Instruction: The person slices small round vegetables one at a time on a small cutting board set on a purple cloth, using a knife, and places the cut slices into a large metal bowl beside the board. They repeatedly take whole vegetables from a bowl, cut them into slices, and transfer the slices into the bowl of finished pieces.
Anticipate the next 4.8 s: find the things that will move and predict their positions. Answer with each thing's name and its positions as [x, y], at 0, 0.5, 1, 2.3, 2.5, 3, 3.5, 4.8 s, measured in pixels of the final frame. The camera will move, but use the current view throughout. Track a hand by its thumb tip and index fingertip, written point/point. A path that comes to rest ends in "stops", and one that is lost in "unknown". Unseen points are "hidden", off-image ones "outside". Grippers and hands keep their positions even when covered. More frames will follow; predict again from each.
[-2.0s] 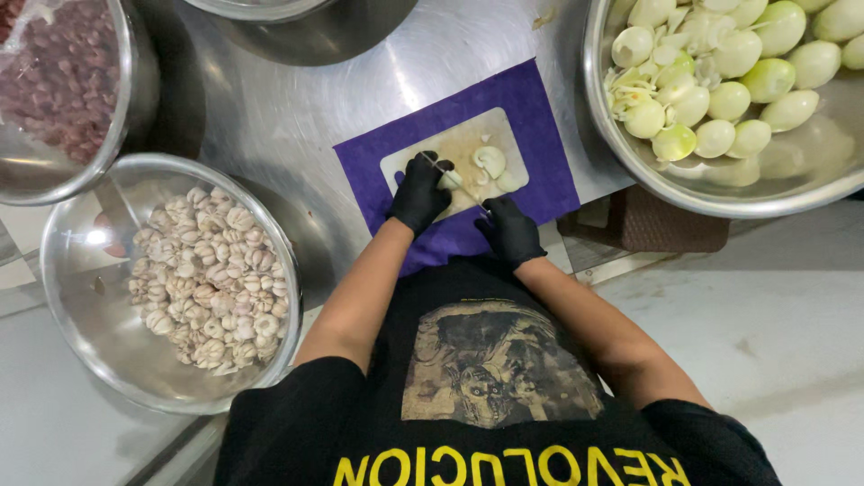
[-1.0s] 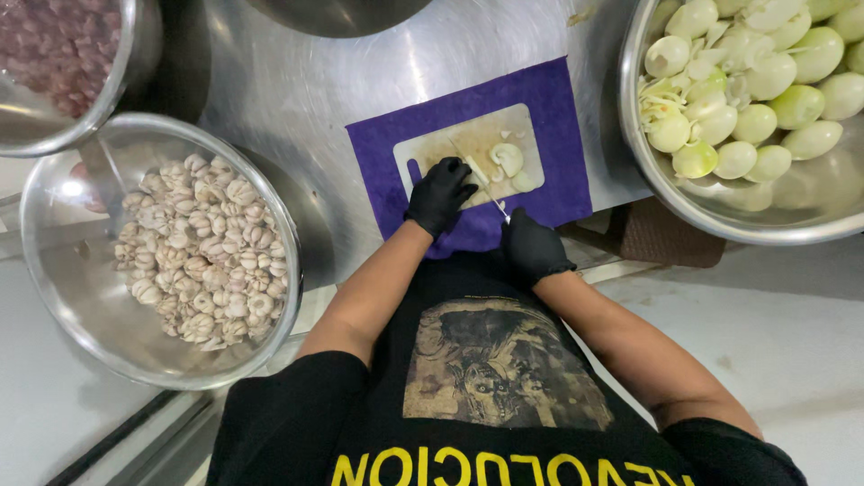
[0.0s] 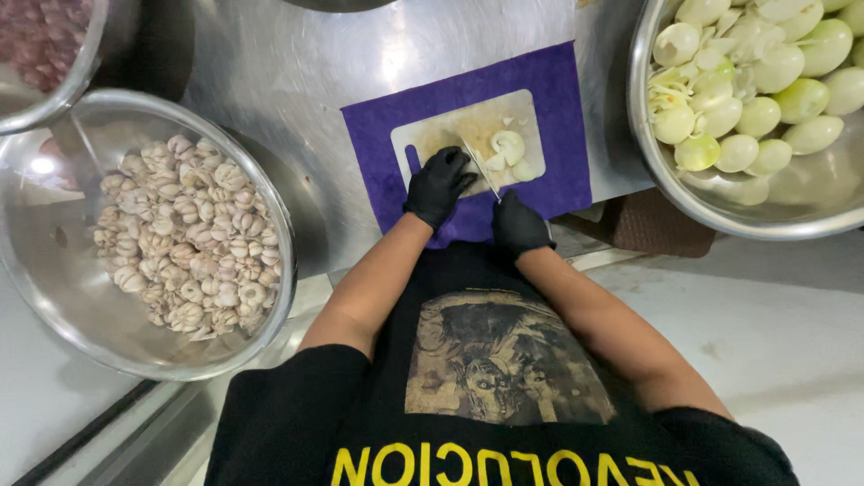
right hand: [493, 211]/[508, 194] [497, 218]/[513, 212] [493, 198]/[506, 194] [491, 204]/[502, 199] [495, 209]/[510, 204] [492, 226]/[510, 200] [493, 215]/[507, 208] [498, 216]/[511, 213]

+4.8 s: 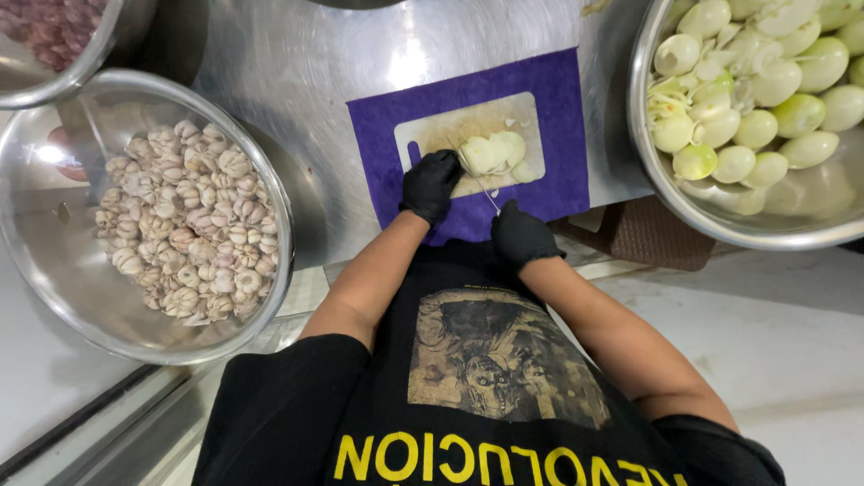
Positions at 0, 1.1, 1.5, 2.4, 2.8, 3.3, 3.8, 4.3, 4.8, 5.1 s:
kitchen knife: [481, 185] [473, 171] [481, 182] [800, 83] [709, 127] [567, 153] [478, 156] [461, 190] [450, 161] [457, 156]
yellow-green peeled onion: [695, 162] [695, 162] [695, 162] [695, 162] [687, 145] [541, 192] [457, 165] [451, 173] [456, 161] [462, 163]
left hand: [461, 169]/[457, 163] [463, 169]/[462, 167] [464, 164]/[458, 163] [487, 149]/[483, 142] [455, 169]/[454, 160] [484, 202]/[497, 190] [466, 178]/[446, 150] [458, 187]/[436, 168] [456, 177]/[441, 173] [464, 185]/[445, 176]
right hand: [497, 218]/[511, 216] [497, 212]/[507, 202] [493, 216]/[504, 209] [727, 136]/[740, 131] [669, 153]/[703, 147] [540, 215]/[550, 183] [494, 198]/[509, 195] [474, 213]/[486, 208] [484, 199]/[491, 195] [482, 192]/[493, 185]

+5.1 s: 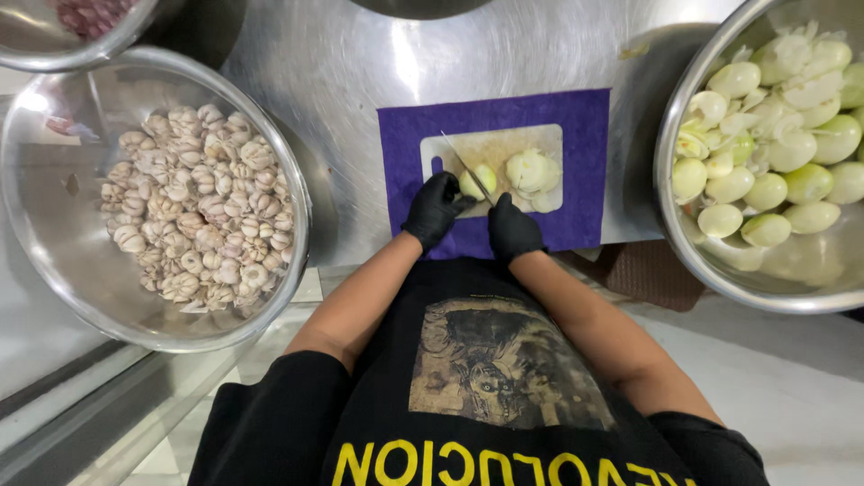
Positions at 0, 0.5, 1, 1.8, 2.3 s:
kitchen knife: [471, 173] [475, 167] [541, 173] [508, 192] [538, 190]
yellow-green peeled onion: [477, 181] [487, 169] [484, 174] [479, 181] [493, 171]
cut yellow-green onion half: hidden [451, 187] [442, 183] [428, 177] [428, 177]
left hand: [476, 202]/[458, 191] [440, 187]/[453, 164] [494, 147]/[506, 129] [484, 196]/[482, 168] [492, 193]/[499, 179]
right hand: [491, 210]/[503, 205] [490, 205]/[503, 200] [534, 216]/[533, 217] [516, 235]/[526, 231] [539, 235]/[550, 235]

